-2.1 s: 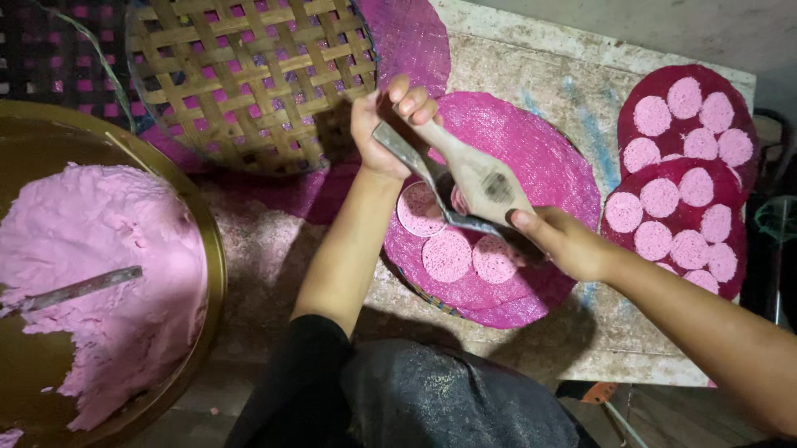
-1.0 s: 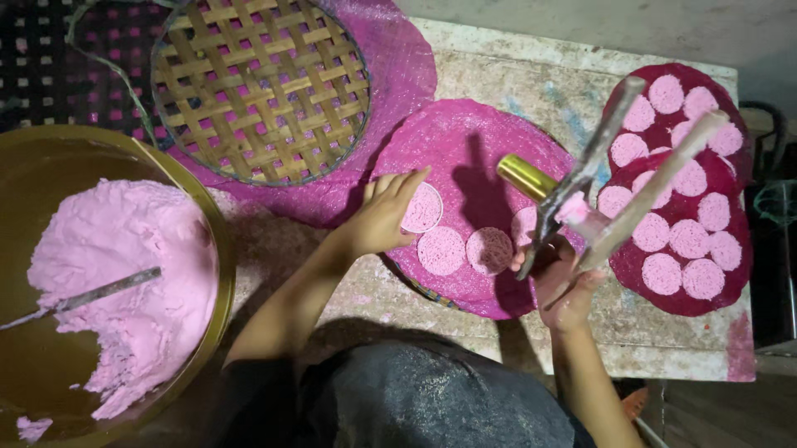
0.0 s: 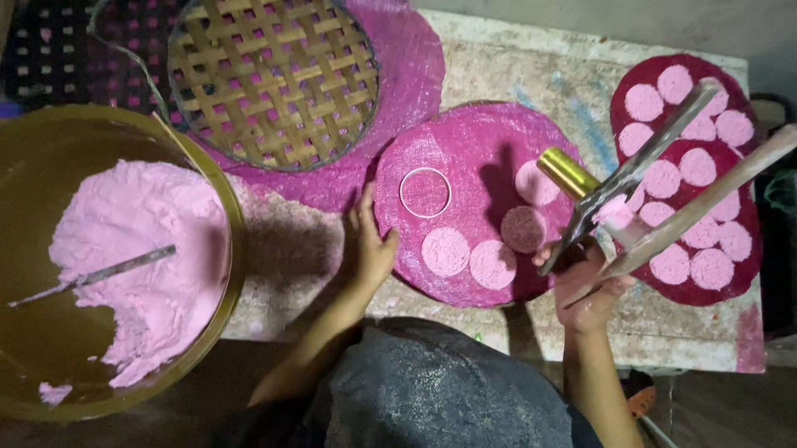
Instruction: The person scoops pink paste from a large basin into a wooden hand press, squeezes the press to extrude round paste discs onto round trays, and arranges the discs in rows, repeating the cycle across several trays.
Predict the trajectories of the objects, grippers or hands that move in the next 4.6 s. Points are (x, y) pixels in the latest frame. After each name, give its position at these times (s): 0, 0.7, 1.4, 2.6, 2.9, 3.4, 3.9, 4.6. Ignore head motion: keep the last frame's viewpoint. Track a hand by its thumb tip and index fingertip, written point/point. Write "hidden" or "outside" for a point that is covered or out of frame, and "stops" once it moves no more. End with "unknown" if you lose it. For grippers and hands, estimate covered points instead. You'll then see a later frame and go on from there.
wooden hand press with brass nozzle: (618, 219) (424, 244) (371, 195) (359, 196) (364, 201) (524, 236) (399, 370) outside
white ring mold: (425, 193) (425, 193) (425, 193) (425, 193) (425, 193) (398, 221) (406, 175) (406, 175)
round tray with pink mesh liner: (479, 204) (456, 215) stops
left hand: (394, 228)/(366, 182) (311, 155)/(387, 132) (276, 130)/(292, 140) (267, 127)/(285, 139) (283, 130)/(310, 120) (368, 258)/(370, 184) (388, 413)/(426, 347) outside
right hand: (634, 286)/(573, 232) (486, 252)/(449, 261) (399, 205)/(422, 233) (387, 209)/(405, 218) (395, 231)/(401, 226) (534, 307)/(501, 275) (436, 439)/(467, 375) outside

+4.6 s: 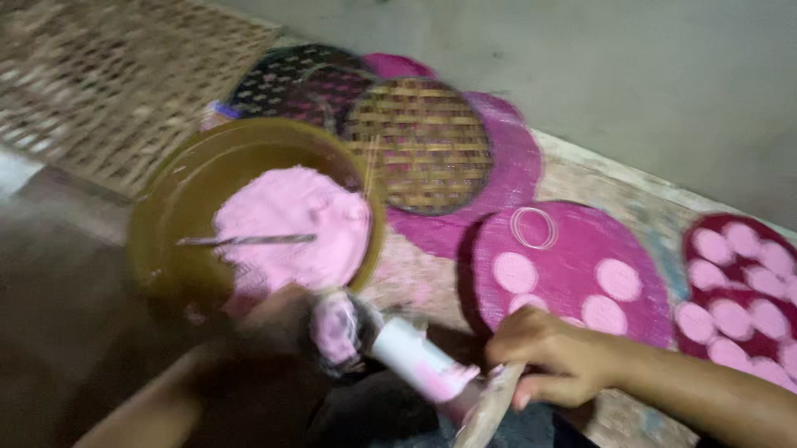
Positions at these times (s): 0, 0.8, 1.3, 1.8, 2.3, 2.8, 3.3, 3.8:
wooden hand press with brass nozzle: (398, 355) (8, 304) (22, 302) (10, 309) (123, 297) (123, 288) (71, 314) (44, 333)
flat metal spatula: (255, 240) (109, 280) (134, 309) (152, 340) (111, 340) (56, 341) outside outside
left hand: (347, 350)/(360, 345) (46, 313)/(24, 305) (56, 307)/(32, 298) (56, 322)/(7, 301) (149, 312)/(135, 281) (143, 312)/(106, 265) (108, 321)/(67, 288) (63, 338)/(45, 327)
right hand: (517, 411)/(512, 379) (140, 282)/(162, 269) (195, 309)/(194, 296) (210, 338)/(198, 334) (143, 303)/(146, 291) (132, 322)/(123, 303) (148, 306)/(130, 289) (168, 304)/(146, 289)

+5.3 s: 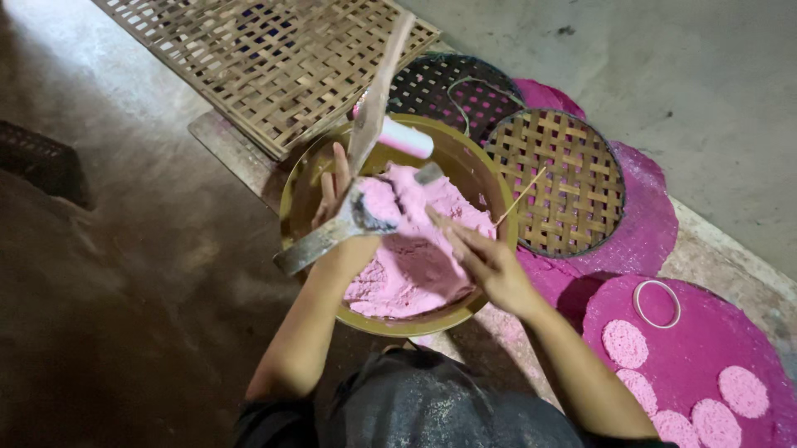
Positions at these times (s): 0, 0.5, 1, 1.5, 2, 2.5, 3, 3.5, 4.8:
wooden hand press with brass nozzle: (364, 187) (292, 139) (576, 326) (721, 446) (556, 331) (491, 325) (633, 224) outside outside
white ring mold: (656, 304) (656, 304) (656, 304) (656, 304) (656, 304) (656, 304) (656, 304) (656, 304) (626, 354)
round tray with pink mesh liner: (687, 367) (687, 367) (687, 367) (687, 367) (687, 367) (687, 367) (687, 367) (677, 392) (699, 372)
flat metal spatula: (442, 227) (402, 251) (389, 259) (376, 268) stops
left hand: (382, 208)/(364, 175) (323, 176)/(324, 168) (562, 351)/(570, 331) (658, 399)/(649, 376) (587, 416)/(557, 262) (441, 268)/(431, 222) (618, 402)/(617, 387) (652, 299)/(653, 294) (638, 388)/(644, 375)
right hand: (451, 258)/(437, 225) (422, 265)/(403, 233) (684, 359)/(661, 256) outside (575, 431)/(553, 327) (547, 417)/(543, 320) (661, 351)/(618, 281) outside outside

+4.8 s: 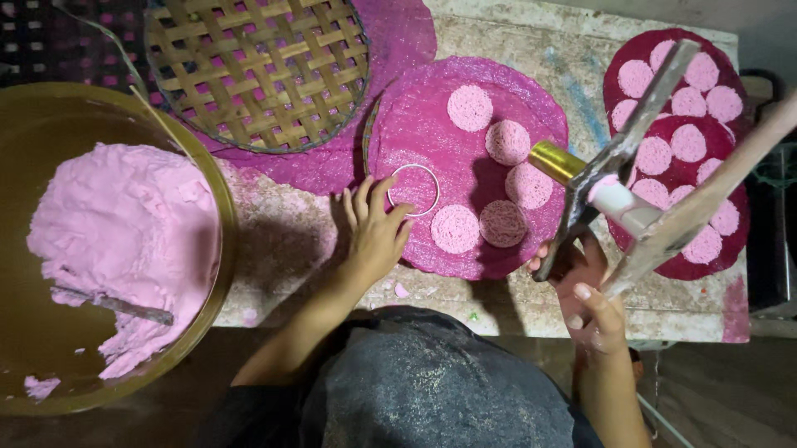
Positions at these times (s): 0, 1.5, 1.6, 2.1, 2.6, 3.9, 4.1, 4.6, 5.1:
wooden hand press with brass nozzle: (620, 202) (436, 163) (446, 163) (430, 158) (445, 153) (645, 227) (653, 233) (538, 177) (507, 162)
white ring mold: (412, 190) (410, 184) (410, 184) (410, 184) (410, 184) (468, 166) (483, 171) (488, 177) (488, 177)
left hand: (412, 225)/(410, 211) (335, 98)/(347, 99) (353, 99)/(362, 99) (321, 73)/(345, 87) (346, 75)/(365, 84) (456, 193)/(467, 125) (476, 197)/(484, 131) (442, 73)/(494, 82) (409, 87)/(433, 108)
right hand: (579, 296)/(567, 229) (483, 177)/(495, 234) (492, 174)/(499, 223) (472, 184)/(480, 216) (487, 177)/(492, 211) (651, 294)/(611, 243) (656, 305)/(616, 252) (584, 203)/(563, 235) (543, 175)/(552, 211)

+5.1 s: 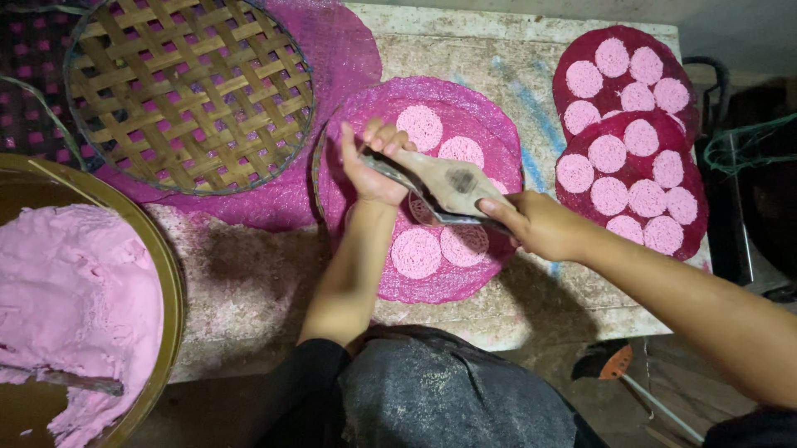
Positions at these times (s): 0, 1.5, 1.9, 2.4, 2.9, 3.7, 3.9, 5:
wooden hand press with brass nozzle: (448, 189) (463, 168) (568, 190) (470, 254) outside outside outside outside
white ring mold: (431, 205) (431, 205) (439, 199) (392, 165) stops
flat metal spatula: (72, 380) (72, 380) (72, 380) (72, 380) (72, 380) (72, 380) (64, 376) (139, 385)
left hand: (341, 123)/(367, 141) (397, 148)/(401, 131) (445, 228)/(428, 156) (448, 304)/(458, 230) (279, 444)/(304, 407) outside outside outside
right hand: (483, 202)/(501, 232) (496, 200)/(492, 197) (592, 252)/(552, 241) (500, 307)/(524, 286) outside/(343, 409) (72, 369)/(27, 346) (93, 376)/(91, 351) (164, 372)/(146, 377)

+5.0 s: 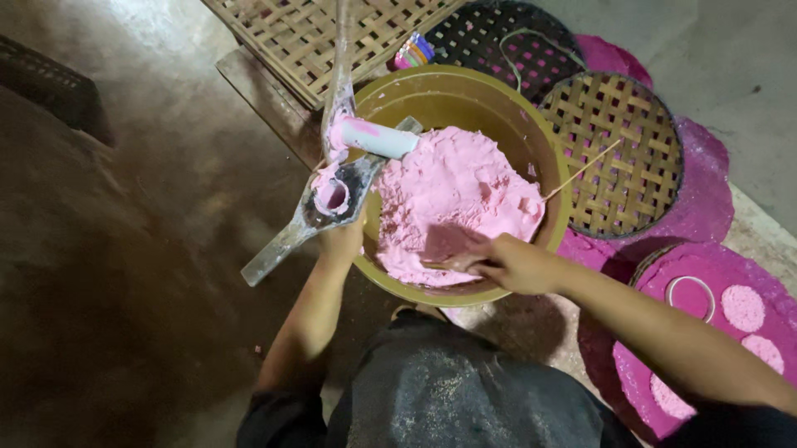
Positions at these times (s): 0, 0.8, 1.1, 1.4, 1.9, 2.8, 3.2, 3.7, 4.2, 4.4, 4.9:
wooden hand press with brass nozzle: (336, 177) (416, 187) (418, 153) (425, 156) (448, 187) (409, 186) (401, 148) (482, 196) (593, 378) (646, 399) (724, 432)
round tray with pink mesh liner: (712, 339) (712, 339) (712, 339) (712, 339) (712, 339) (712, 339) (712, 339) (712, 339) (712, 339) (712, 339) (705, 355)
flat metal spatula: (451, 264) (513, 212) (466, 213) (494, 191) (510, 211) (500, 213) (445, 209) (426, 214) (412, 218) stops
left hand: (365, 195)/(357, 186) (427, 206)/(416, 188) (421, 164)/(404, 128) (432, 175)/(423, 141) (436, 195)/(424, 150) (418, 201)/(413, 161) (410, 158)/(374, 123) (459, 250)/(466, 247) (582, 392)/(584, 365) (626, 416)/(656, 380) (699, 312)/(719, 279)
right hand: (472, 272)/(452, 263) (538, 224)/(523, 207) (486, 248)/(473, 202) (504, 219)/(495, 185) (520, 225)/(504, 219) (535, 241)/(520, 222) (456, 228)/(447, 191) (568, 210)/(570, 142) (660, 442)/(680, 447) (670, 447)/(701, 431) outside

